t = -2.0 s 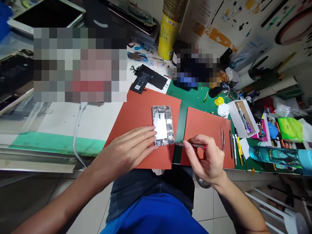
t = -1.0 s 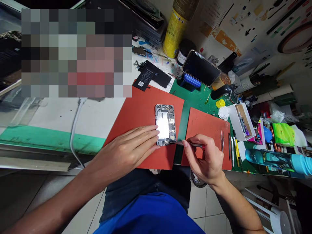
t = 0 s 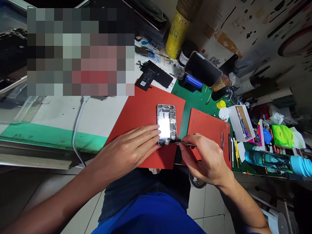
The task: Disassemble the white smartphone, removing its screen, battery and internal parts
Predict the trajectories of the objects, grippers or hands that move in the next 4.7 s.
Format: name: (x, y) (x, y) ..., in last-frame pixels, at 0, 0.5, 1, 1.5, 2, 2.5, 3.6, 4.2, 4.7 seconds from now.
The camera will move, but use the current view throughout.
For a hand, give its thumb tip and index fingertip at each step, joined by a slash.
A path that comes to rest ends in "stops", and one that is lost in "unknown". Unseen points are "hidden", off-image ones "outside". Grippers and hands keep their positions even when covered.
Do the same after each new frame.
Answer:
silver precision screwdriver with red cap: (188, 144) (187, 144) (190, 144) (186, 147) (186, 146) (186, 146) (188, 145) (197, 141) (205, 147)
left hand: (152, 145)/(161, 138) (153, 145)/(162, 137) (151, 145)/(163, 139) (151, 145)/(161, 138) (153, 145)/(161, 138) (154, 145)/(161, 137) (153, 145)/(161, 140) (157, 145)/(164, 138) (188, 143)/(187, 145)
right hand: (184, 146)/(181, 147) (181, 144)/(181, 147) (185, 144)/(187, 145) (183, 148)/(184, 155) (183, 150)/(185, 158) (184, 150)/(184, 156) (185, 148)/(185, 148) (197, 138)/(204, 138) (211, 144)/(212, 144)

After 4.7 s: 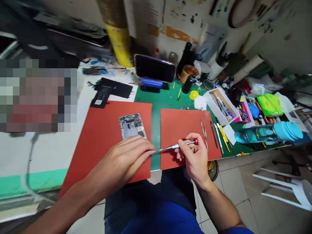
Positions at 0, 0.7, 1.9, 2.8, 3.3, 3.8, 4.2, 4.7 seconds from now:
silver precision screwdriver with red cap: (178, 146) (187, 152) (190, 152) (149, 150) (144, 149) (140, 149) (133, 148) (132, 148)
left hand: (151, 149)/(155, 151) (186, 124)/(184, 126) (144, 135)/(146, 133) (121, 161)/(128, 149) (120, 161)/(129, 149) (119, 161)/(130, 149) (119, 161)/(130, 150) (119, 161)/(132, 151)
right hand: (181, 141)/(188, 140) (186, 149)/(190, 148) (190, 148)/(196, 147) (150, 151)/(145, 149) (145, 149)/(141, 147) (140, 152)/(136, 154) (135, 150)/(133, 158) (133, 152)/(130, 154)

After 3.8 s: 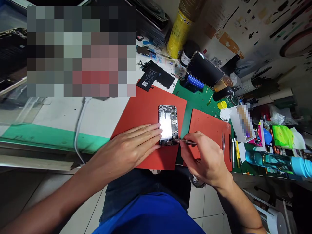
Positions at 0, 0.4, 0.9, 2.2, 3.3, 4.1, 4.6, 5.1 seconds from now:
silver precision screwdriver with red cap: (186, 142) (181, 139) (181, 139) (192, 139) (206, 156) (208, 157) (208, 155) (197, 150)
left hand: (154, 145)/(165, 137) (153, 146)/(164, 138) (153, 146)/(165, 139) (156, 145)/(164, 138) (212, 129)/(206, 130) (207, 126)/(207, 126) (173, 131)/(178, 128) (160, 147)/(169, 132)
right hand: (184, 144)/(183, 145) (181, 141)/(181, 148) (181, 142)/(180, 144) (188, 138)/(195, 137) (206, 152)/(209, 155) (206, 153)/(211, 156) (206, 154)/(213, 154) (194, 150)/(200, 147)

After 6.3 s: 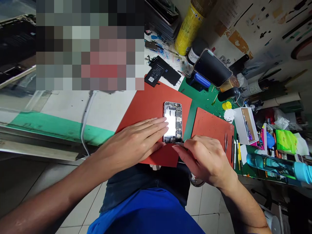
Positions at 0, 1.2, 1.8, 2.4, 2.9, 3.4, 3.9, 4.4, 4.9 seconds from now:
silver precision screwdriver with red cap: (184, 144) (185, 143) (184, 142) (188, 141) (203, 139) (220, 146) (226, 158) (226, 159) (227, 160)
left hand: (161, 141)/(170, 128) (159, 140)/(171, 129) (160, 140)/(172, 127) (160, 139)/(172, 127) (164, 143)/(173, 128) (206, 142)/(206, 142) (211, 129)/(207, 130) (211, 131)/(208, 128) (208, 134)/(210, 130)
right hand: (181, 146)/(184, 155) (183, 145)/(182, 147) (182, 147)/(180, 145) (183, 146)/(183, 140) (203, 138)/(210, 138) (227, 142)/(225, 145) (227, 157)/(230, 160) (226, 159)/(231, 161) (228, 159)/(232, 162)

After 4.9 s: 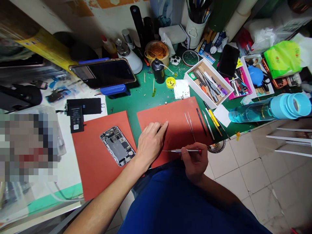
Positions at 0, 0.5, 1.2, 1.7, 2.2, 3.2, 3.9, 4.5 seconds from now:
silver precision screwdriver with red cap: (183, 150) (178, 153) (131, 168) (130, 167) (130, 167) (116, 172) (115, 173) (114, 173)
left hand: (163, 130)/(168, 122) (118, 159)/(124, 154) (121, 169)/(108, 156) (119, 169)/(106, 156) (119, 170)/(105, 157) (116, 169)/(109, 156) stops
right hand: (184, 149)/(189, 148) (179, 152)/(186, 150) (133, 168)/(126, 170) (130, 168)/(125, 168) (130, 168)/(123, 170) (120, 173)/(117, 186) (119, 174)/(113, 180) (119, 176)/(112, 183)

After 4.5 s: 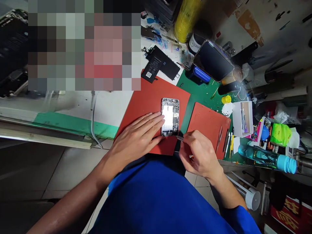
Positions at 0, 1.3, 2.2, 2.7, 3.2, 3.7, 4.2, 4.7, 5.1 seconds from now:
silver precision screwdriver with red cap: (182, 138) (203, 136) (208, 146) (209, 146) (209, 147) (208, 146) (207, 146) (207, 146) (199, 143)
left hand: (160, 136)/(168, 120) (186, 134)/(187, 137) (211, 120)/(206, 121) (212, 120)/(207, 120) (215, 122)/(210, 122) (213, 122)/(209, 123) (206, 120)/(207, 123) (197, 116)/(201, 117) (162, 138)/(172, 120)
right hand: (182, 144)/(181, 145) (209, 133)/(209, 136) (208, 144)/(211, 146) (209, 145)/(213, 146) (208, 144)/(213, 146) (208, 144)/(212, 146) (209, 144)/(210, 146) (210, 144)/(213, 145) (196, 143)/(200, 141)

